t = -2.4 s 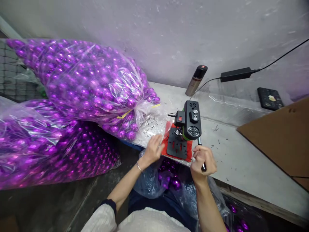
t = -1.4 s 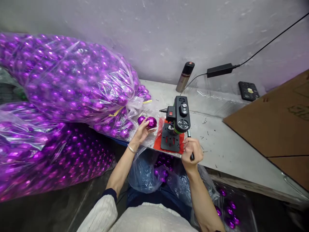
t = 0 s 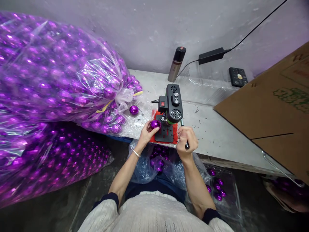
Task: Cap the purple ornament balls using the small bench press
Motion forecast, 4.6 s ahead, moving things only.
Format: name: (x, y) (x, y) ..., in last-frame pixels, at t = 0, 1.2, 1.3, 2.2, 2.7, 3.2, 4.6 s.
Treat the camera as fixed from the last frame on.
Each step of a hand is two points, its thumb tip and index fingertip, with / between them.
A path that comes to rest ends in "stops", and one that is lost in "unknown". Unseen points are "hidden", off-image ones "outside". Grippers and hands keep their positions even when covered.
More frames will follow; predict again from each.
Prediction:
black press lever handle: (186, 140) (185, 141) (184, 142) (179, 142) (188, 140) stops
purple ornament ball: (155, 125) (164, 129) (165, 129) (165, 129) (166, 144) hidden hidden
purple ornament ball: (134, 110) (134, 110) (134, 110) (134, 110) (134, 110) (136, 108) (164, 127)
left hand: (159, 128)/(154, 121) (169, 135)/(164, 124) (169, 135)/(164, 123) (168, 134)/(164, 123) (168, 150)/(161, 130) (137, 106)/(132, 104) (166, 132)/(164, 121)
right hand: (183, 133)/(177, 140) (182, 134)/(177, 140) (181, 135)/(176, 140) (178, 139)/(173, 141) (185, 131)/(179, 138) (182, 133)/(177, 140) (183, 132)/(177, 137)

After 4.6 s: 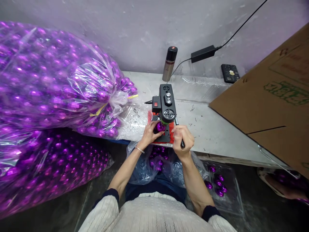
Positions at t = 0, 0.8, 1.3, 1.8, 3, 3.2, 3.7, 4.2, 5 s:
black press lever handle: (181, 139) (182, 139) (181, 139) (177, 141) (177, 141) (173, 142) (183, 139) (180, 141) (182, 135)
large tied clear bag of purple balls: (56, 77) (56, 77) (56, 77) (56, 77) (56, 77) (56, 77) (56, 77) (56, 77) (32, 82)
purple ornament ball: (160, 127) (158, 127) (161, 129) (162, 128) (162, 128) (161, 129) (160, 140) hidden hidden
left hand: (163, 132)/(160, 121) (161, 131)/(157, 122) (165, 134)/(160, 122) (165, 134)/(160, 123) (165, 134)/(160, 123) (165, 134)/(160, 124) (163, 147)/(161, 135) (130, 119)/(131, 116) (80, 125)/(72, 129)
right hand: (177, 132)/(171, 137) (177, 131)/(172, 138) (176, 132)/(172, 138) (174, 138)/(169, 140) (174, 138)/(170, 141) (174, 139)/(169, 142) (179, 130)/(174, 139) (177, 134)/(172, 141) (108, 113)/(122, 103)

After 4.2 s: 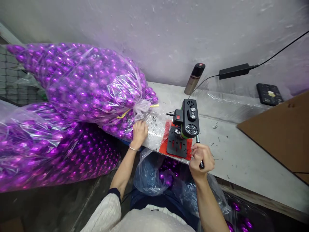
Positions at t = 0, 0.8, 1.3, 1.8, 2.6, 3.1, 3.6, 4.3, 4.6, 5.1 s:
black press lever handle: (201, 159) (205, 153) stops
large tied clear bag of purple balls: (89, 86) (84, 85) (84, 82) (76, 84) (100, 85) stops
purple ornament ball: hidden hidden hidden hidden (159, 137) (164, 135) (162, 151) (171, 141) (175, 138) (178, 141)
left hand: (149, 126)/(149, 123) (105, 123)/(98, 125) (115, 113)/(105, 116) (125, 106)/(115, 102) (129, 127)/(126, 119) (160, 142)/(168, 135) (160, 147)/(163, 148) (174, 142)/(169, 135) (179, 143)/(171, 133) (182, 147)/(176, 135)
right hand: (198, 151)/(191, 157) (131, 117)/(143, 110) unknown

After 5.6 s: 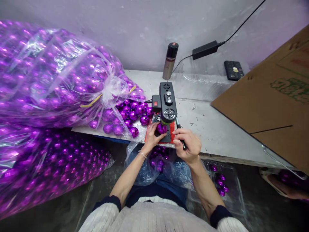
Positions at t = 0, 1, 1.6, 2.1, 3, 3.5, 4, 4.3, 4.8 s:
black press lever handle: (182, 139) (175, 144) (184, 140) (187, 137) (185, 138) (178, 143) (177, 144) (177, 143) (182, 141)
purple ornament ball: (144, 120) (144, 120) (144, 120) (148, 121) (161, 129) (162, 128) (162, 128) (162, 129) (164, 135)
left hand: (166, 134)/(160, 123) (166, 133)/(161, 123) (158, 138)/(149, 123) (151, 124)/(146, 115) (165, 134)/(160, 123) (166, 134)/(160, 123) (166, 134)/(161, 123) (166, 134)/(161, 122) (156, 139)/(150, 125)
right hand: (172, 140)/(172, 138) (172, 143)/(168, 144) (178, 133)/(173, 140) (180, 128)/(174, 136) (180, 130)/(174, 136) (175, 139)/(170, 142) (175, 142)/(170, 142) (176, 140)/(171, 143) (177, 134)/(173, 140)

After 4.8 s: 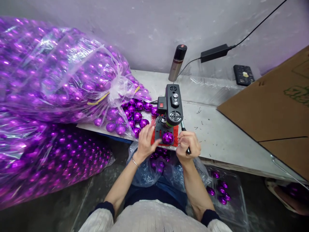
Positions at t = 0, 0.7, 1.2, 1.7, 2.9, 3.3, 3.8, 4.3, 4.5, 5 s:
black press lever handle: (187, 145) (186, 144) (188, 138) (188, 138) (189, 138) (188, 139) (188, 139) (189, 139) (190, 142) (183, 147)
purple ornament ball: (144, 124) (146, 119) (143, 119) (152, 130) (163, 130) (159, 126) (163, 128) (166, 130) stops
left hand: (159, 141)/(154, 127) (149, 119)/(144, 113) (143, 118)/(139, 113) (152, 132)/(147, 122) (165, 134)/(161, 125) (158, 126)/(156, 122) (165, 132)/(160, 124) (168, 136)/(164, 124) stops
right hand: (182, 138)/(177, 144) (181, 138)/(177, 142) (173, 141)/(173, 137) (176, 143)/(173, 141) (182, 141)/(191, 131) (184, 141)/(191, 131) (185, 140)/(193, 132) (179, 141)/(189, 131) (178, 140)/(178, 135) (179, 143)/(175, 145)

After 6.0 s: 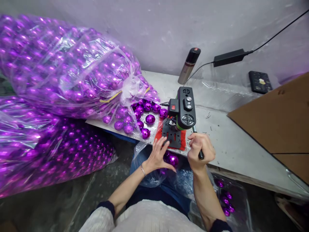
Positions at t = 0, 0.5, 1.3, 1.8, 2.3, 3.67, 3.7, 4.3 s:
black press lever handle: (199, 149) (198, 148) (201, 148) (199, 149) (192, 151) (198, 148) stops
purple ornament ball: (150, 120) (155, 117) (173, 134) (174, 132) (174, 131) (177, 149) stops
purple ornament ball: (163, 113) (163, 113) (163, 113) (163, 113) (163, 113) (165, 112) (165, 112) (160, 120)
left hand: (175, 166)/(168, 140) (157, 123)/(155, 111) (174, 140)/(170, 127) (176, 138)/(172, 126) (177, 139)/(173, 127) (166, 115)/(166, 108) (166, 115)/(166, 108) (164, 125)/(159, 113)
right hand: (195, 139)/(188, 146) (194, 139)/(188, 146) (195, 138)/(189, 144) (194, 140)/(187, 145) (189, 147)/(183, 148) (194, 140)/(187, 146) (194, 140)/(187, 146) (191, 141)/(186, 142)

